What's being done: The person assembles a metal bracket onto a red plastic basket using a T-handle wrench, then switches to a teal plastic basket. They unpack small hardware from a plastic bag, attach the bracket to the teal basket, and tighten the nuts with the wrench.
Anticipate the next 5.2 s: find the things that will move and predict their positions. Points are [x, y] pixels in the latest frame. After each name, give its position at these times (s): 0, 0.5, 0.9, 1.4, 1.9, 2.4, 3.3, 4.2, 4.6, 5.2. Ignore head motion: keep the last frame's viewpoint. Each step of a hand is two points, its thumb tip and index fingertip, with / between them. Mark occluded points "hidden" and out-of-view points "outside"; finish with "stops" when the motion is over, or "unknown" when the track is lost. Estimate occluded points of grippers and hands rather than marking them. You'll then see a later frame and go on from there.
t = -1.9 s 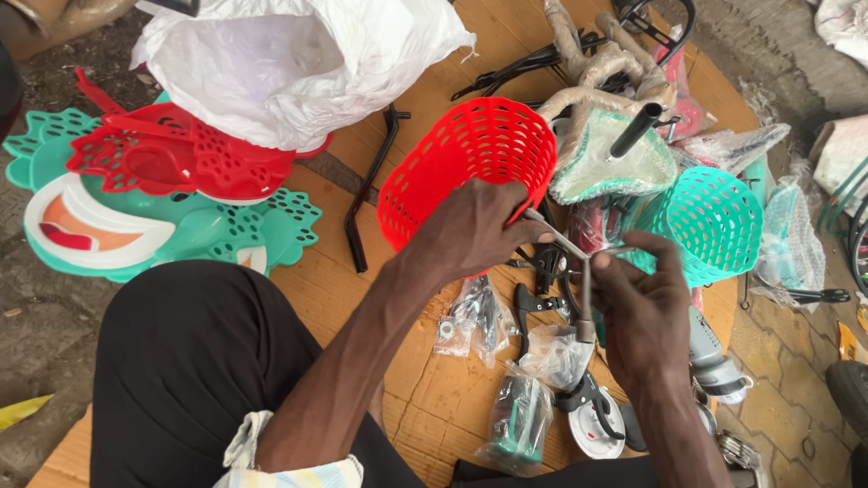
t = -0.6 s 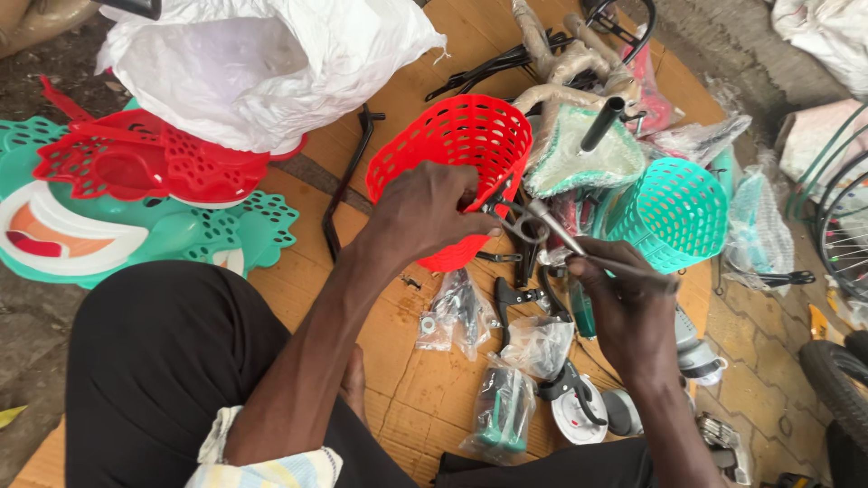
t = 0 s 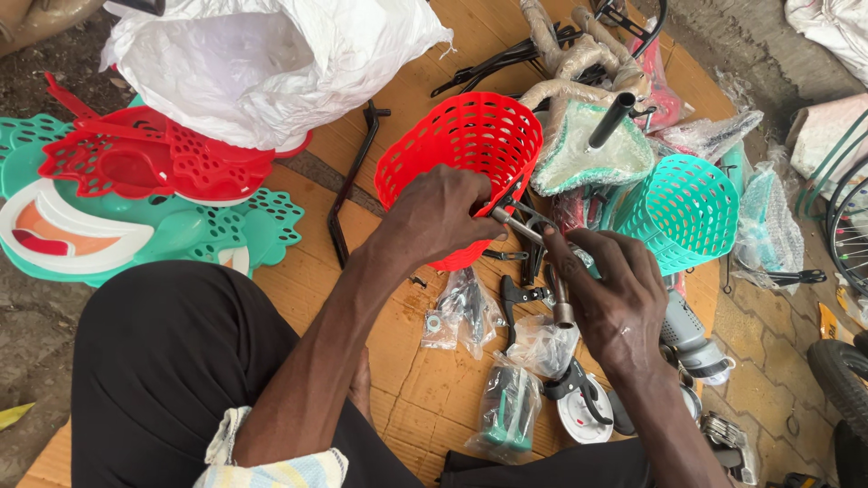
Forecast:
red plastic basket with bracket: [458, 167] [459, 164] [458, 165] [450, 158] [446, 160] [449, 160] [450, 162] [453, 163] [443, 159] [444, 165]
three-way metal socket wrench: [549, 244] [566, 241] [562, 237] [540, 219] [528, 208] [542, 213] [541, 217] [537, 230] [583, 240] [549, 208]
left hand: [499, 235]/[473, 213] [509, 230]/[485, 200] [507, 229]/[504, 156] [487, 188]/[489, 173] [490, 198]/[494, 162] [486, 192]/[489, 179] [484, 193]/[485, 181] [487, 197]/[489, 183] [507, 207]/[477, 146] [481, 186]/[468, 181]
right hand: [556, 264]/[547, 233] [574, 253]/[610, 222] [565, 254]/[567, 222] [566, 214]/[540, 233] [536, 229]/[529, 198] [558, 201]/[543, 222] [569, 214]/[582, 215] [560, 207]/[533, 230] [589, 240]/[578, 233] [561, 231]/[550, 200]

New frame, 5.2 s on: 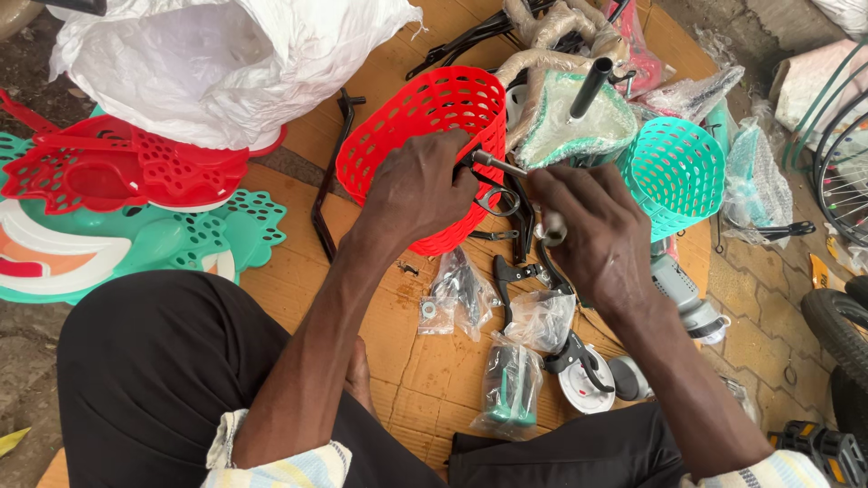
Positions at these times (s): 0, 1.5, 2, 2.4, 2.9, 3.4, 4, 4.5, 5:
red plastic basket with bracket: [425, 149] [427, 149] [433, 155] [434, 157] [433, 150] [428, 145] [428, 148] [442, 153] [425, 133]
three-way metal socket wrench: [533, 183] [545, 185] [537, 203] [546, 204] [535, 218] [515, 202] [523, 211] [516, 220] [537, 258]
left hand: [463, 168]/[450, 163] [490, 173]/[466, 171] [474, 174]/[459, 181] [477, 179]/[467, 175] [460, 206]/[447, 184] [471, 190]/[449, 183] [476, 193]/[446, 189] [466, 193]/[445, 193] [478, 183]/[452, 174]
right hand: [547, 205]/[533, 175] [553, 203]/[547, 182] [545, 213]/[541, 200] [559, 189]/[543, 192] [532, 231]/[536, 232] [532, 228]/[513, 197] [529, 214]/[520, 214] [513, 225]/[519, 225] [540, 267]/[566, 236]

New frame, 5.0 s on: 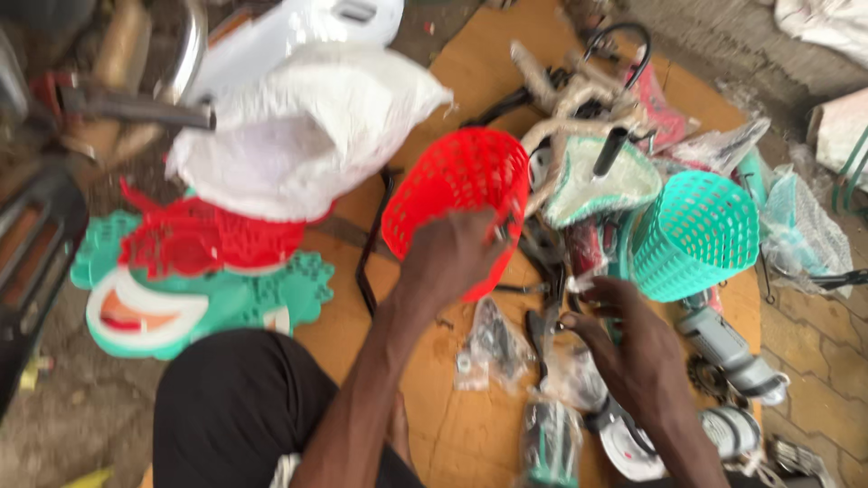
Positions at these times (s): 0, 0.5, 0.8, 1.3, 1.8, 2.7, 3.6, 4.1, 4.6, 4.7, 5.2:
red plastic basket with bracket: [457, 203] [571, 131] [603, 6] [602, 60] outside outside stops
three-way metal socket wrench: [570, 312] [570, 334] stops
white woven sack: [305, 133] [305, 133] [309, 142] [298, 207] [389, 175] [334, 209] stops
left hand: [508, 242]/[483, 234] [520, 185]/[478, 100] [392, 173]/[390, 130] [351, 187]/[350, 179] [374, 218]/[403, 161] [401, 56]/[388, 34] unknown
right hand: [571, 321]/[596, 290] [612, 217]/[595, 216] [613, 91]/[597, 91] [620, 100]/[605, 110] outside [491, 457]/[475, 422] [398, 486]/outside [628, 197]/[622, 217] [667, 223]/[679, 223] [650, 255]/[686, 242] [667, 349]/[674, 348]

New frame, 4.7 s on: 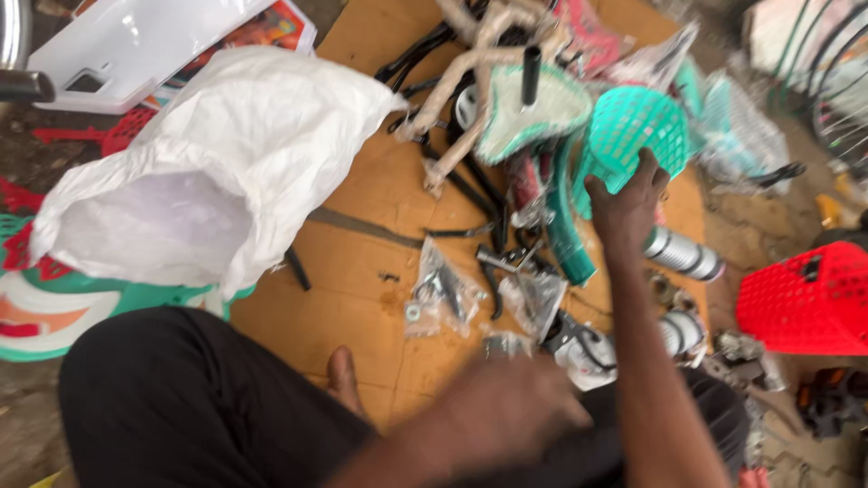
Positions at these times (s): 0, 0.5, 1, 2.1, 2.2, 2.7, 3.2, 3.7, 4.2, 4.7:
teal plastic basket: [633, 146] [605, 159] [411, 162] [421, 172] stops
clear plastic hardware bag: [446, 290] [446, 290] [446, 290] [473, 263] [472, 271] [445, 273] [452, 280] [469, 305] [481, 279] [472, 307]
left hand: [535, 429]/[569, 427] [380, 174]/[376, 183] [419, 219]/[399, 196] [496, 272]/[468, 293] [487, 270]/[459, 278] [438, 281]/[426, 259] [432, 281]/[429, 277] [471, 287]/[468, 290] [488, 302]/[482, 305] [441, 271]/[432, 260]
right hand: [590, 179]/[623, 161] [605, 267]/[610, 264] [510, 227]/[513, 214] [492, 291]/[498, 287] [475, 305]/[483, 297] [424, 401]/[417, 383] [491, 295]/[493, 281] [475, 292]/[470, 286] [497, 270]/[490, 273] [490, 286]/[492, 288]

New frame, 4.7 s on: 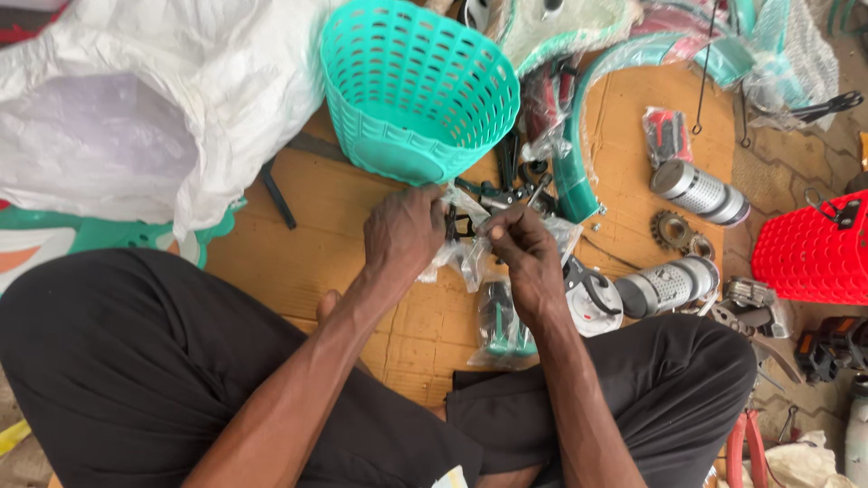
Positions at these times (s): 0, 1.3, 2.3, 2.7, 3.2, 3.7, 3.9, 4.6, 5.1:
clear plastic hardware bag: [473, 249] [516, 212] [410, 379] stops
black metal basket bracket: [458, 224] [445, 216] [440, 224] [435, 212] [445, 223] [457, 235] stops
silver slotted metal plate: hidden [425, 246] [461, 256] stops
small silver bolts with nuts: hidden hidden [423, 195] [424, 195] [438, 203] [484, 203] [489, 201] [484, 202] [477, 209]
left hand: [440, 209]/[430, 197] [443, 184]/[456, 196] [427, 177]/[435, 186] [429, 179]/[442, 188] [431, 190]/[439, 200] [473, 197]/[471, 193] [481, 199]/[479, 189] [471, 194]/[467, 220] [478, 213]/[470, 209]
right hand: [494, 227]/[496, 230] [540, 191]/[544, 188] [443, 282]/[438, 268] [449, 228]/[451, 213] [441, 209]/[446, 200] [495, 210]/[491, 197] [504, 202]/[494, 198] [501, 202]/[490, 192] [483, 220]/[472, 206]

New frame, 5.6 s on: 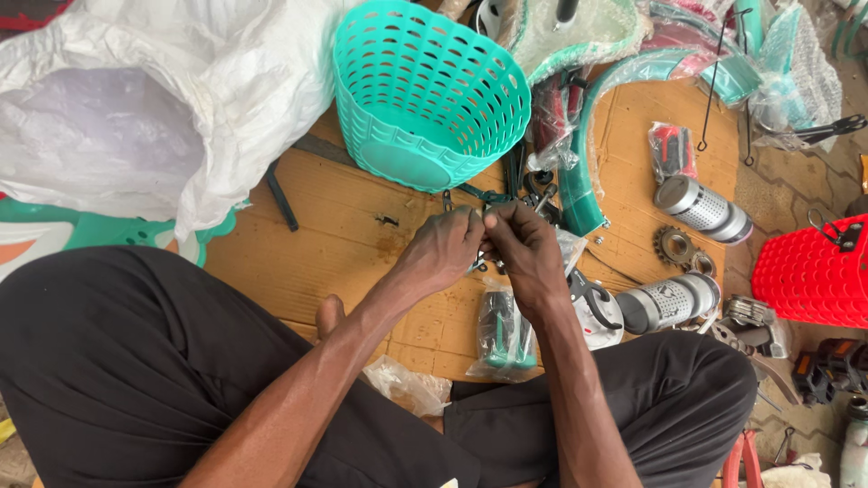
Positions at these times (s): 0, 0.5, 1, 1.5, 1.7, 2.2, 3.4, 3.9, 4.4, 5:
teal plastic basket: [430, 96] [430, 96] [430, 96] [433, 105] [428, 105] [429, 92] [394, 151] [420, 145] [407, 139] [407, 137]
silver slotted metal plate: [477, 263] [477, 263] [477, 263] [526, 229] [548, 214] [456, 139] [433, 127] hidden hidden hidden
small silver bolts with nuts: [484, 220] [483, 211] [498, 211] [441, 164] [399, 129] [444, 122] hidden hidden hidden hidden
left hand: [478, 228]/[471, 223] [481, 217]/[474, 211] [497, 203]/[482, 211] [429, 160]/[424, 147] [392, 133]/[385, 127] [442, 111]/[447, 142] [426, 118]/[431, 131] [436, 144]/[447, 149] [396, 127]/[411, 135] [387, 122]/[399, 137]
right hand: [486, 217]/[483, 219] [485, 222]/[481, 208] [489, 228]/[485, 226] [484, 253]/[480, 247] [555, 212]/[551, 214] [476, 153]/[476, 134] [476, 172]/[494, 159] [417, 204]/[475, 142] [380, 186]/[439, 138] [377, 182]/[438, 136]

